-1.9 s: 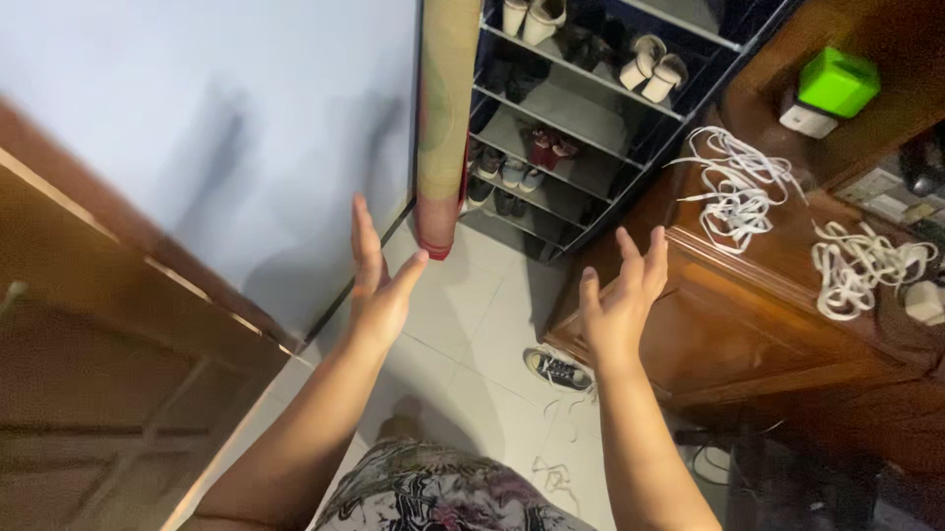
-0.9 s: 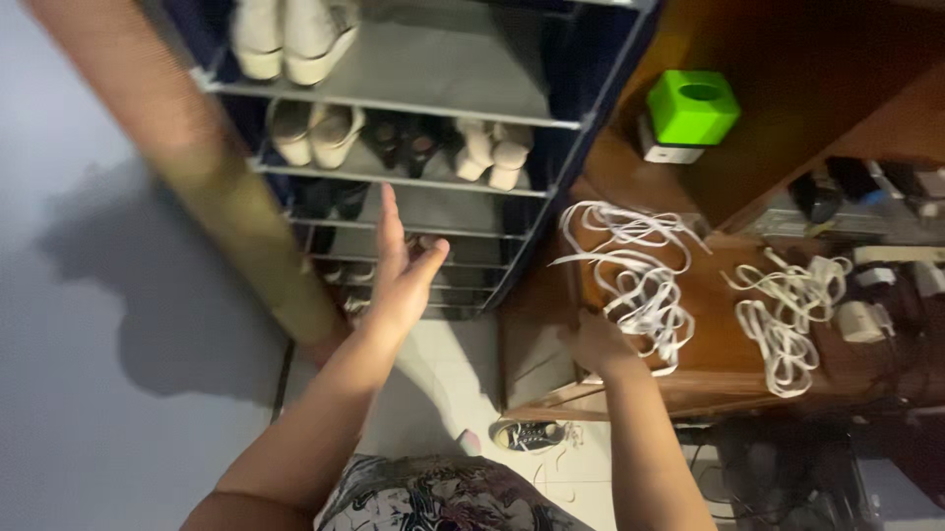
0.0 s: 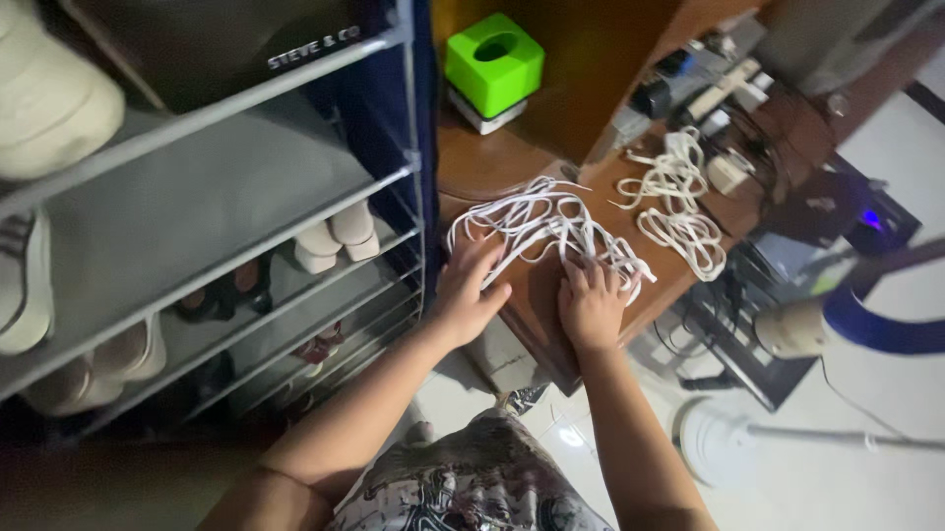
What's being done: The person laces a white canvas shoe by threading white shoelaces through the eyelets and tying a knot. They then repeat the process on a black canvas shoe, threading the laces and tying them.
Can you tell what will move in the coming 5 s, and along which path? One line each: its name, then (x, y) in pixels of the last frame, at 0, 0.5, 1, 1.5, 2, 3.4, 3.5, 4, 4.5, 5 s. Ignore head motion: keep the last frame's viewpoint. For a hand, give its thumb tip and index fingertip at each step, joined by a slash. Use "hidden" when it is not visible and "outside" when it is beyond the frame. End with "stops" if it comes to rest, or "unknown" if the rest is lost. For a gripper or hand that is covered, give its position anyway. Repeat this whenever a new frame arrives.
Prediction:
black sneaker with black laces: hidden hidden hidden hidden outside (494, 122) (509, 177) (568, 322) (556, 321) (560, 319)
bunch of bright white shoelaces: (549, 233) (551, 236) (516, 233) stops
left hand: (509, 290)/(501, 245) (565, 323)/(568, 281) (562, 292)/(577, 267) (481, 226)/(482, 182) outside (453, 272)/(357, 116) (469, 283)/(439, 168) (522, 335)/(541, 289) (529, 319)/(533, 295) (530, 323)/(547, 306)
right hand: (565, 284)/(568, 264) (578, 313)/(583, 287) (586, 308)/(593, 284) (563, 267)/(561, 261) outside (500, 322)/(551, 335) (507, 333)/(542, 346) (592, 301)/(598, 296) (584, 303)/(593, 283) (720, 250)/(748, 244)

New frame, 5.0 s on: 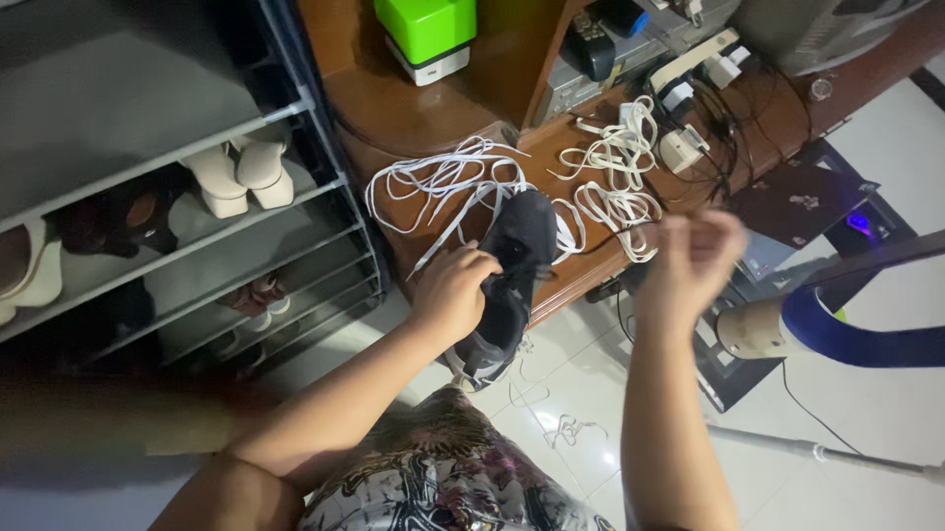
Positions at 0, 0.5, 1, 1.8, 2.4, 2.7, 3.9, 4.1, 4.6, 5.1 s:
black sneaker with black laces: (505, 283) (515, 283) (511, 284) (499, 282) (541, 350) (593, 344) (543, 439) (522, 479) outside outside
left hand: (478, 286)/(496, 270) (446, 173)/(456, 169) (495, 290)/(512, 257) (484, 271)/(498, 261) (553, 307)/(560, 284) (556, 295)/(555, 267) (515, 430)/(518, 422) (520, 451)/(524, 445) (563, 519)/(574, 520) outside
right hand: (671, 223)/(701, 219) (513, 299)/(528, 285) (643, 292)/(633, 294) (512, 299)/(519, 280) (562, 341)/(580, 311) (607, 321)/(625, 327) (644, 423)/(625, 406) (575, 458)/(589, 437) outside/(599, 508) outside

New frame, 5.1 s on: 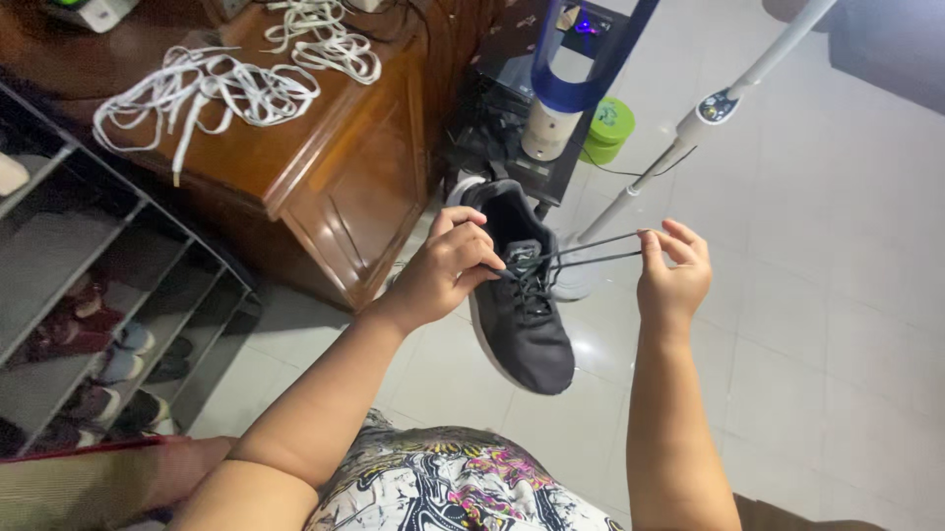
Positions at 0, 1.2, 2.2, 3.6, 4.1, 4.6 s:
black sneaker with black laces: (520, 288) (519, 274) (533, 247) (560, 237) (518, 256) (508, 240)
left hand: (497, 279)/(497, 268) (514, 277)/(527, 272) (505, 239)/(495, 235) (542, 242)/(535, 238) (514, 197)/(506, 179) (497, 244)/(502, 223)
right hand: (647, 237)/(645, 232) (527, 248)/(532, 247) (602, 239)/(597, 216) (567, 254)/(574, 239) (564, 217)/(571, 223) (531, 220)/(532, 232)

